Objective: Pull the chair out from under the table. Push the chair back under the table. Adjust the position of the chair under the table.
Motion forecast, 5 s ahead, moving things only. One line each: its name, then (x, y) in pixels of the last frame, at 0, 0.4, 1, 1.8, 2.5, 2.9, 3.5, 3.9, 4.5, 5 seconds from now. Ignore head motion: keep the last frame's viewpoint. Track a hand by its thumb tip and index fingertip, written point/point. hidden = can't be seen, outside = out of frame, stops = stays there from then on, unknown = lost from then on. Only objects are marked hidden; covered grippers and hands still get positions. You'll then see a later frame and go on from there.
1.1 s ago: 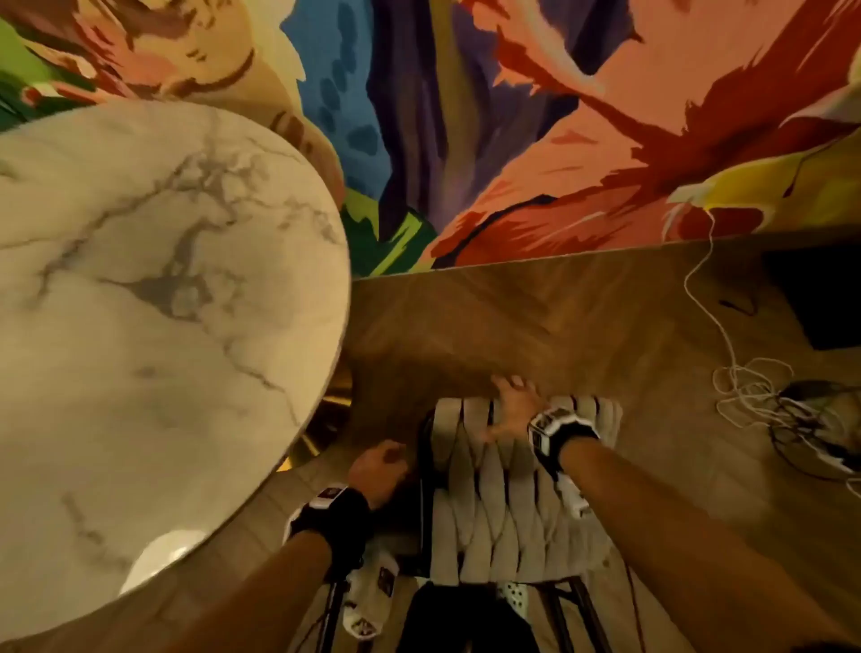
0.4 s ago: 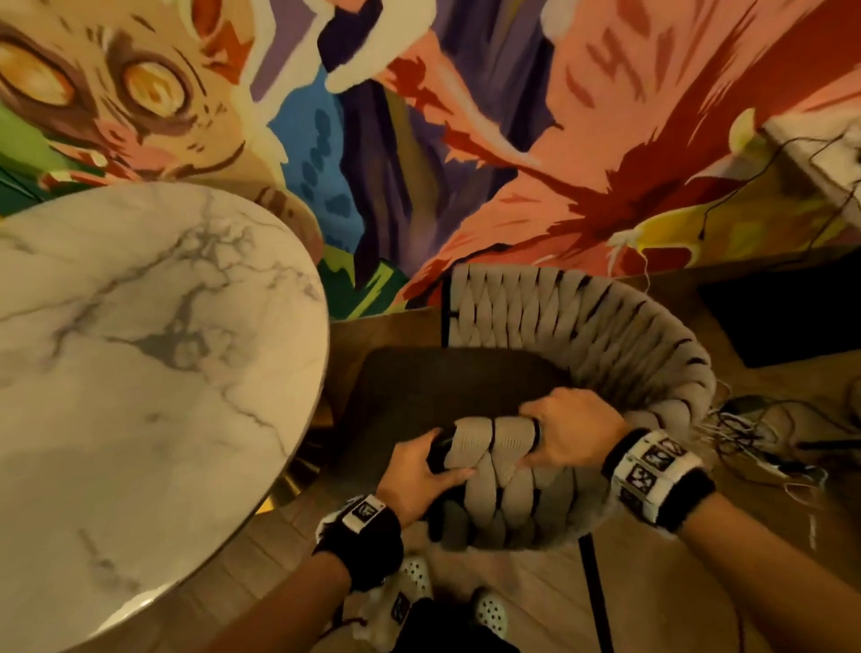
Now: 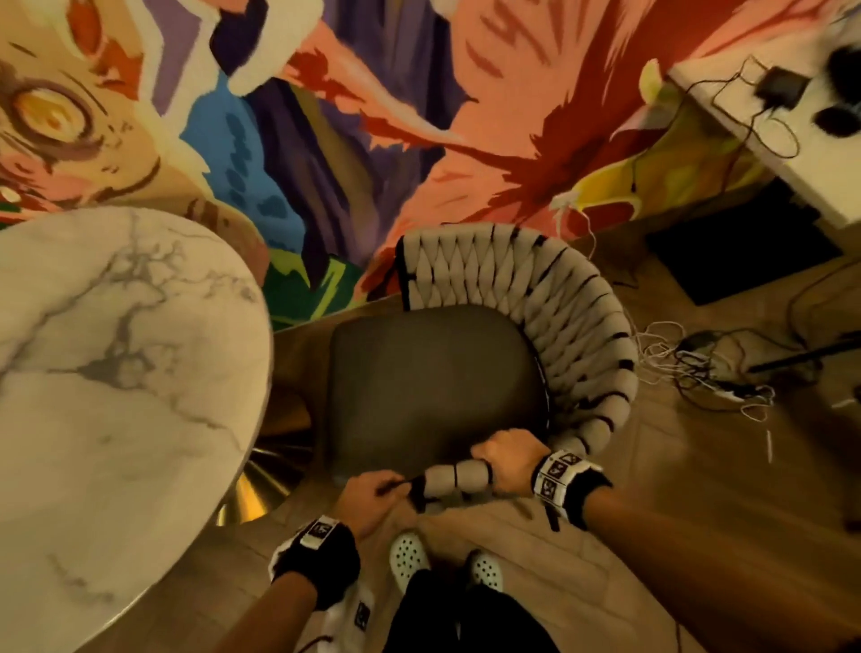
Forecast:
chair with woven grey backrest and dark seat: (471, 370) (495, 427) (493, 449) (492, 441) (408, 365) (384, 336) (369, 310) (361, 310) (357, 319) (351, 316)
left hand: (408, 486)/(410, 485) (431, 581)/(434, 578) outside (412, 642)/outside (375, 527)/(378, 495) (370, 480)/(376, 454) (363, 450)/(352, 421) (347, 454)/(346, 424) (321, 460)/(330, 443) (319, 448)/(317, 445)
right hand: (482, 489)/(484, 471) (513, 581)/(508, 552) (535, 614)/(537, 598) (615, 533)/(619, 521) (524, 437)/(520, 438) (511, 393)/(504, 393) (480, 350)/(480, 353) (467, 354)/(471, 356) (463, 372)/(462, 377) (460, 349)/(466, 363)

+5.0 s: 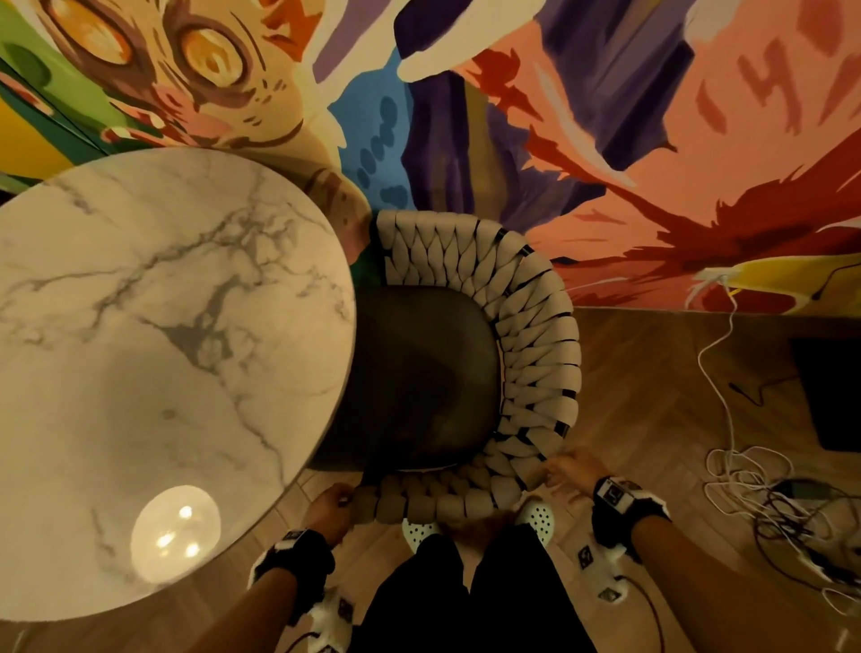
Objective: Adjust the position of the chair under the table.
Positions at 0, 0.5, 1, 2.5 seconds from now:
left hand: (358, 507)/(357, 495) (364, 491)/(361, 499) (375, 498)/(355, 497) (389, 503)/(365, 492)
right hand: (542, 461)/(543, 477) (543, 307)/(568, 311) (553, 306)/(570, 303) (547, 472)/(552, 477)

